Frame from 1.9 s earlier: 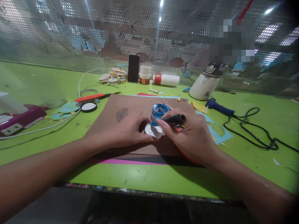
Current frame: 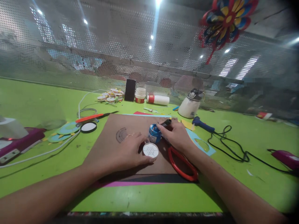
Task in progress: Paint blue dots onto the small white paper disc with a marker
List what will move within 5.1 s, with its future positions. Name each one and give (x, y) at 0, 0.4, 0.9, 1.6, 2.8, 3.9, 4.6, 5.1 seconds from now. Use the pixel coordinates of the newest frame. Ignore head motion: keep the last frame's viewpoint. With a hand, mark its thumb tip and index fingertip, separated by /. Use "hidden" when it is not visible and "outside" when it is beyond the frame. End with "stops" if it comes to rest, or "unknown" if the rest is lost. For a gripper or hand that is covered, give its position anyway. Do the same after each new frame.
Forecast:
black marker with blue-painted tip: (171, 123) (173, 121) (180, 120) (172, 130) (165, 137) (164, 138) (167, 136) (165, 137)

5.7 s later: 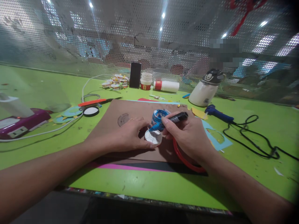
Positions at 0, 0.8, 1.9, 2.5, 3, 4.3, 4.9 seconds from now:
black marker with blue-painted tip: (168, 123) (172, 121) (169, 122) (168, 121) (168, 121) (168, 121) (178, 117)
right hand: (162, 118)/(165, 124) (167, 115)/(167, 124) (163, 118)/(165, 124) (162, 118)/(166, 133) (164, 115)/(167, 129) (162, 118)/(166, 130) (170, 112)/(172, 123)

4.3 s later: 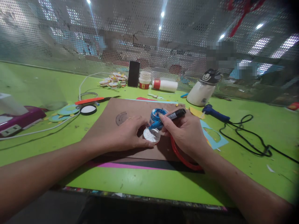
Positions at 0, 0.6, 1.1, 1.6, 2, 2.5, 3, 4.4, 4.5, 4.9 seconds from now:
black marker with blue-painted tip: (167, 120) (176, 115) (172, 118) (171, 119) (169, 120) (168, 120) (182, 113) (175, 105) (175, 105) (182, 103)
right hand: (161, 117)/(164, 128) (169, 111)/(170, 122) (167, 112)/(169, 128) (165, 113)/(170, 131) (161, 115)/(166, 130) (159, 118)/(165, 134) (174, 105)/(175, 123) unknown

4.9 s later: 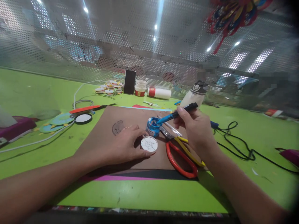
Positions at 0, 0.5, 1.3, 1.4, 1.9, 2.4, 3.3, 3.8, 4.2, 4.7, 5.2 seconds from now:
black marker with blue-painted tip: (176, 114) (179, 114) (164, 129) (164, 129) (162, 130) (161, 130) (161, 130) (163, 129) (161, 131) stops
right hand: (176, 106)/(176, 114) (182, 101)/(182, 114) (159, 124)/(163, 133) (159, 125)/(162, 132) (157, 127)/(158, 132) (157, 127)/(158, 134) (158, 126)/(160, 133) (158, 126)/(160, 134) (157, 127)/(159, 133) (157, 128)/(159, 138) (157, 128)/(159, 138)

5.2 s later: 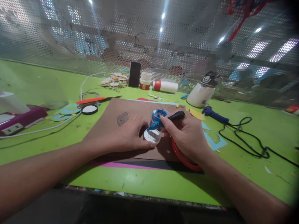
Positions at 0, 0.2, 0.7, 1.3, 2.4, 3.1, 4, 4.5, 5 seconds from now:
black marker with blue-painted tip: (166, 122) (171, 119) (168, 121) (167, 121) (169, 121) (169, 120) (169, 121) (168, 122) (173, 119)
right hand: (162, 119)/(164, 130) (165, 114)/(168, 125) (164, 117)/(166, 127) (163, 118)/(165, 128) (164, 117)/(167, 125) (166, 116)/(166, 123) (164, 117)/(166, 125) (162, 120)/(164, 123) (168, 116)/(170, 121)

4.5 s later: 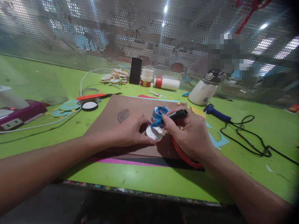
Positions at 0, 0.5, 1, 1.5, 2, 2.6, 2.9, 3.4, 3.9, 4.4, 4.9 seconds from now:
black marker with blue-painted tip: (170, 119) (175, 116) (174, 117) (171, 118) (171, 118) (169, 119) (177, 116) (176, 117) (172, 118) stops
right hand: (163, 117)/(165, 120) (169, 112)/(171, 118) (169, 111)/(171, 121) (166, 113)/(169, 123) (166, 114)/(167, 122) (164, 115)/(166, 124) (170, 110)/(172, 119) (171, 111)/(171, 116) (166, 112)/(167, 122) stops

